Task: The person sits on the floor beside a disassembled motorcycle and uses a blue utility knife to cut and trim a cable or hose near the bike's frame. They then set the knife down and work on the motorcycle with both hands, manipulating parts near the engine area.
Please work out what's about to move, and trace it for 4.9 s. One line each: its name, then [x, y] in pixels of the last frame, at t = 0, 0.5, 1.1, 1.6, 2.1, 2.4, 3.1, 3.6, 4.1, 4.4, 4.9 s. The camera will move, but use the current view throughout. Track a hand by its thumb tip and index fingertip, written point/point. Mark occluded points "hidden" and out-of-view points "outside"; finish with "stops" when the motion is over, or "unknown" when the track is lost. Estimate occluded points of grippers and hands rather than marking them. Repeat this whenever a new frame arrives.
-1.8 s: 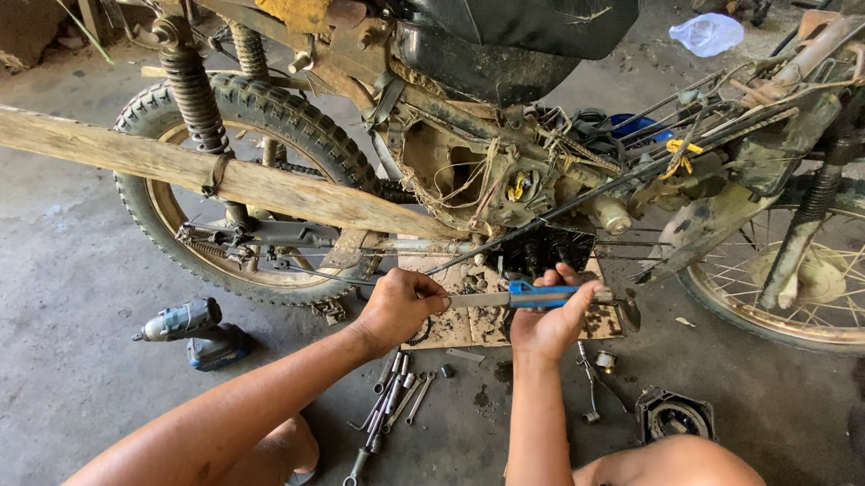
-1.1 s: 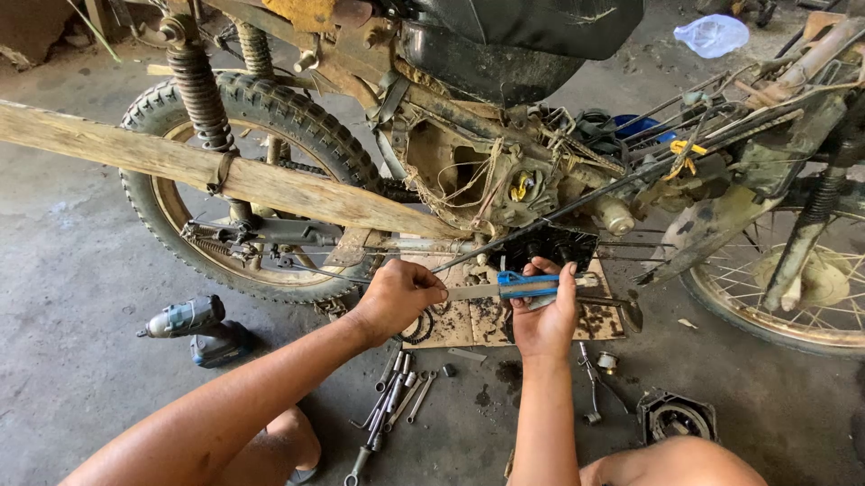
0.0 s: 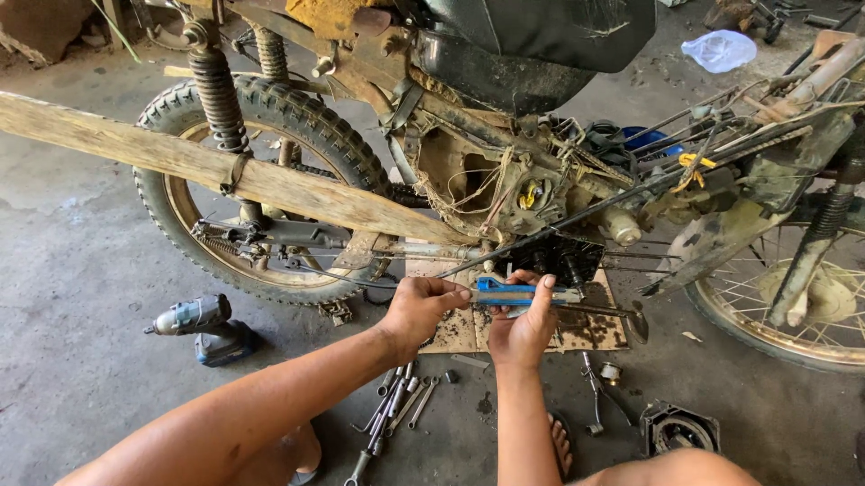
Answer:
blue utility knife handle: [523, 294] [525, 294] [522, 295] [512, 295] [513, 297] [520, 293] [529, 297] [521, 289] [502, 296] [495, 296] [563, 309]
long knife blade: [503, 296] [510, 297] [512, 298] [509, 297] [510, 300] [511, 296] [525, 302] [517, 292] [499, 299] [490, 298] [481, 318]
left hand: [469, 294]/[467, 296] [467, 290]/[473, 297] [475, 298]/[471, 297] [477, 297]/[479, 301] [480, 305]/[482, 305] [474, 295]/[475, 305] [447, 315]/[475, 279] [449, 291]/[467, 269] [491, 324]/[482, 310] [492, 317]/[485, 310] [470, 326]/[469, 316]
right hand: [556, 281]/[525, 278] [559, 284]/[530, 279] [554, 283]/[524, 280] [546, 278]/[520, 278] [548, 276]/[525, 281] [548, 276]/[523, 278] [566, 268]/[535, 274] [552, 267]/[517, 275] [544, 282]/[507, 283] [539, 281]/[500, 282] [605, 297]/[571, 292]

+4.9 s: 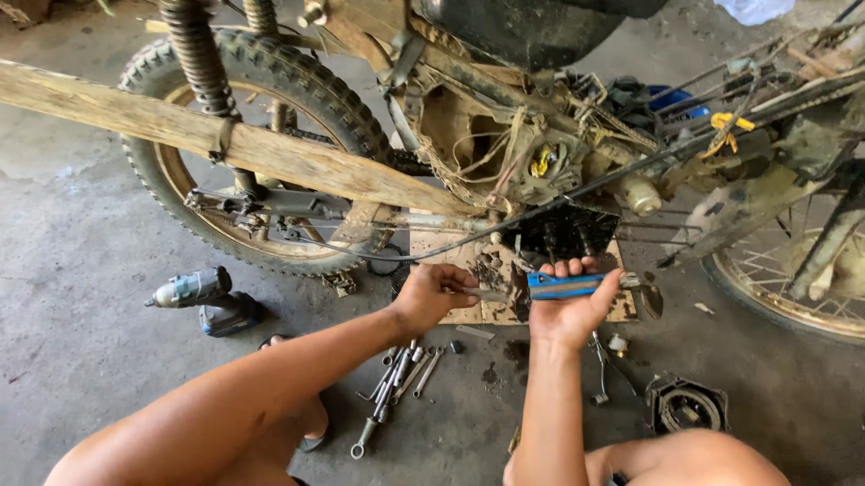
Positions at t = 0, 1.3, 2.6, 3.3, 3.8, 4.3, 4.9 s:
blue utility knife handle: [573, 285] [513, 375] [596, 325] [588, 323] [593, 326] stops
long knife blade: [485, 293] hidden [568, 314] [565, 307] [568, 310] [574, 307] [575, 308]
small black blade slider: hidden hidden [519, 307] [520, 328] [529, 327] stops
left hand: [473, 302]/[473, 291] [469, 345]/[471, 337] [517, 318]/[530, 292] [511, 338]/[523, 324] [518, 332]/[527, 323] [520, 318]/[537, 321] [521, 321]/[542, 320]
right hand: [619, 272]/[583, 266] [541, 360]/[523, 363] [589, 298]/[584, 310] [583, 295]/[581, 300] [585, 295]/[581, 303] [593, 294]/[592, 298] [595, 295]/[593, 301]

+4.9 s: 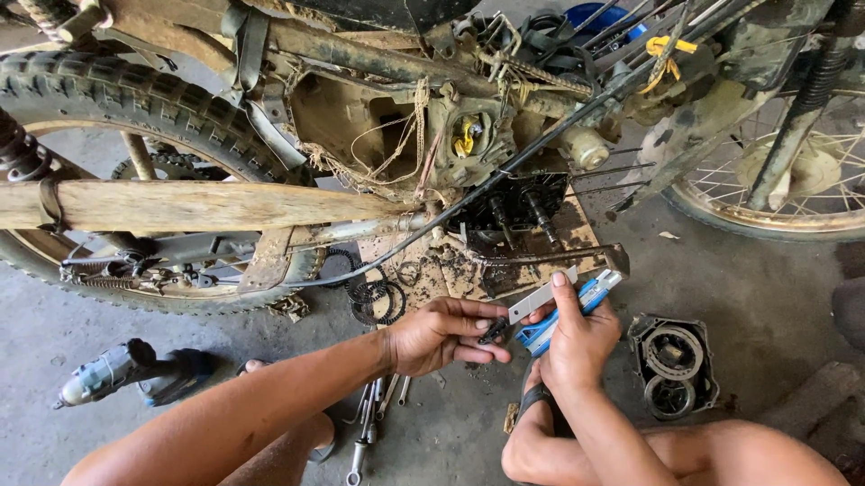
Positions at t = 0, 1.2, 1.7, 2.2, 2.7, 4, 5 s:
blue utility knife handle: [570, 311] [571, 311] [574, 310] [576, 308] [578, 306] [575, 290] [585, 299]
long knife blade: [541, 296] [541, 293] [542, 293] [546, 291] [546, 290] [538, 289] [549, 280]
small black blade slider: [495, 331] [494, 307] [493, 303] [498, 309] [500, 310] [505, 322] [504, 308]
left hand: [485, 324]/[508, 313] [487, 315]/[486, 296] [489, 312]/[483, 296] [495, 320]/[499, 301] [493, 316]/[504, 302] [499, 324]/[507, 318] [498, 322]/[503, 307]

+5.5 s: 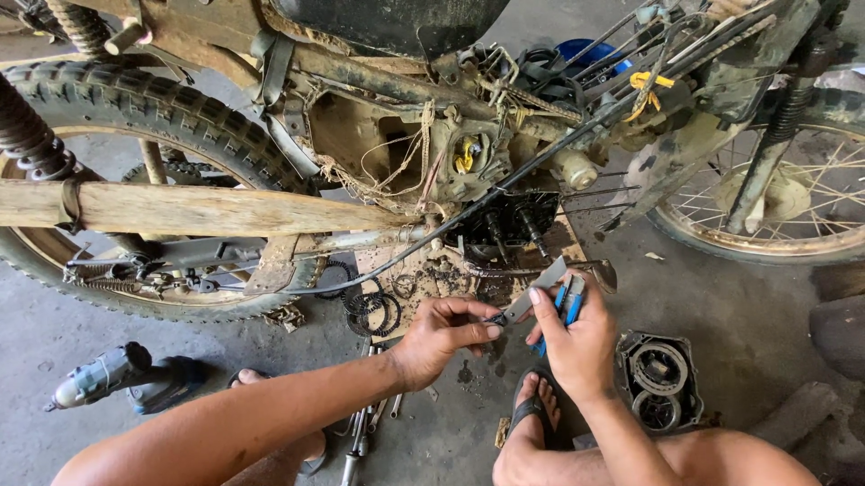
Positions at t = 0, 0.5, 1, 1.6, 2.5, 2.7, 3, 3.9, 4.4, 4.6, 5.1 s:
blue utility knife handle: [561, 309] [557, 312] [553, 314] [582, 301] [589, 294] [591, 294] [592, 296] [577, 303] [567, 308] [569, 309] [559, 312]
long knife blade: [534, 292] [530, 293] [527, 294] [512, 310] [518, 329] [519, 328] [521, 328] [534, 327] [550, 322] [553, 322] [561, 316]
small black blade slider: [496, 320] [496, 324] [493, 317] hidden hidden hidden hidden hidden [511, 342] [513, 342] [523, 338]
left hand: [494, 334]/[499, 319] [495, 339]/[500, 319] [495, 321]/[497, 314] [482, 333]/[483, 332] [485, 347]/[483, 346] [487, 344]/[484, 344] [488, 343]/[486, 342] [504, 345]/[500, 346] [509, 345]/[507, 343] [504, 352]/[507, 341] [507, 352]/[505, 342]
right hand: [536, 293]/[546, 283] [534, 296]/[543, 292] [528, 295]/[533, 294] [638, 274]/[599, 274] [657, 281]/[602, 266] [658, 282]/[603, 267] [654, 276]/[603, 272] [640, 281]/[590, 285] [626, 284]/[577, 290] [629, 284]/[580, 291] [617, 286]/[567, 295]

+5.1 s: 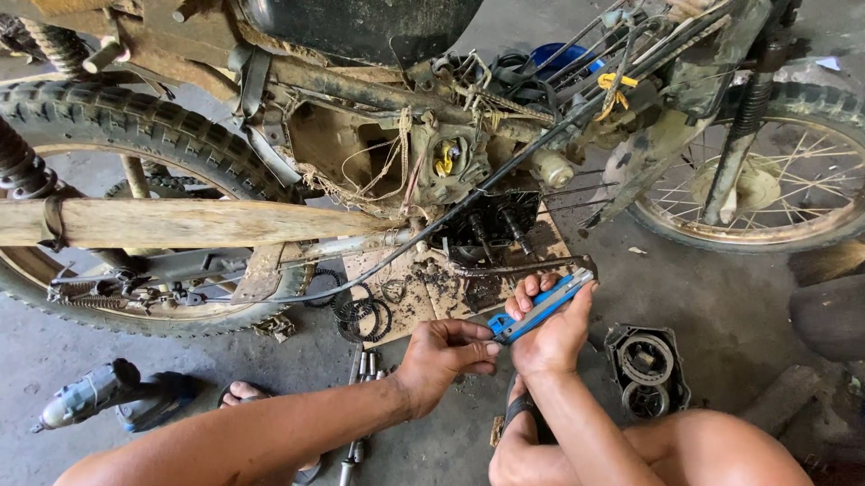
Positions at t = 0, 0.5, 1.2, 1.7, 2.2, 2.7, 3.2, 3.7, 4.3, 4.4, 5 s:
blue utility knife handle: [541, 306] [537, 310] [518, 313] [505, 319] [496, 311] [469, 332] [450, 368] [434, 355] [425, 340] [433, 347] [433, 347]
long knife blade: [542, 311] [542, 311] [529, 307] [525, 296] [515, 282] [477, 291] [441, 319] hidden hidden hidden hidden
short grey blade piece: [420, 390] [420, 390] [420, 390] [420, 390] [420, 390] [420, 390] [420, 390] [420, 390] [420, 390] [419, 386] [412, 359]
left hand: [492, 348]/[490, 338] [496, 353]/[498, 333] [496, 348]/[490, 354] [494, 347]/[483, 348] [491, 339]/[479, 345] [460, 288]/[452, 291] [434, 270]/[434, 268] [426, 301]/[425, 297] [414, 317]/[411, 315] [413, 318]/[411, 315] [404, 307]/[406, 306]
right hand: [595, 278]/[547, 290] [589, 280]/[543, 292] [567, 288]/[519, 302] [548, 296]/[502, 310] [523, 296]/[490, 309] [487, 306]/[463, 321] [452, 334]/[443, 354] [435, 359]/[433, 346] [427, 355]/[436, 352] [417, 380]/[428, 379] [400, 358]/[402, 353]

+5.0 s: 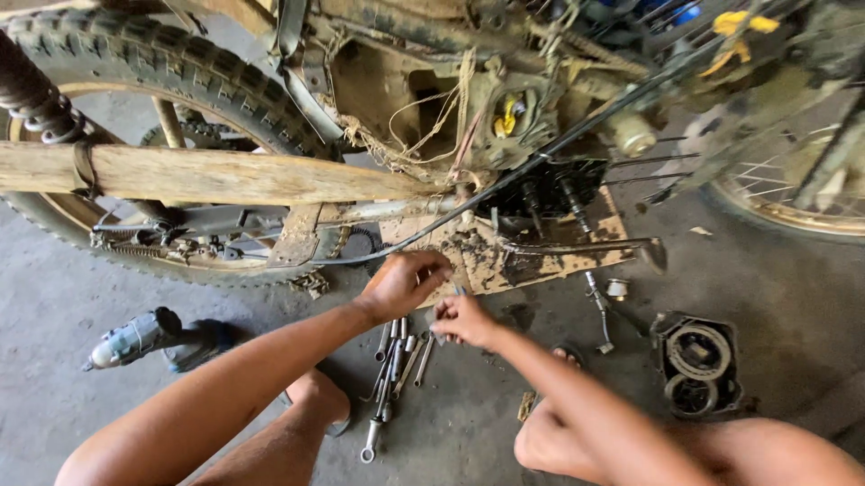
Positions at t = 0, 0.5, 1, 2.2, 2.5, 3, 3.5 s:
short grey blade piece: [450, 328] [537, 263] [556, 265] [545, 256] [540, 255] [546, 258] [544, 270]
left hand: [449, 277]/[451, 275] [514, 289]/[511, 279] [531, 281]/[533, 281] [532, 263]/[530, 255] [527, 252]/[526, 248] [530, 258]/[536, 248] [535, 267]/[537, 261]
right hand: [437, 325]/[438, 320] [545, 260]/[543, 262] [569, 267]/[559, 260] [569, 270]/[561, 273] [565, 270]/[551, 273] [563, 271]/[558, 275] [563, 270]/[548, 276]

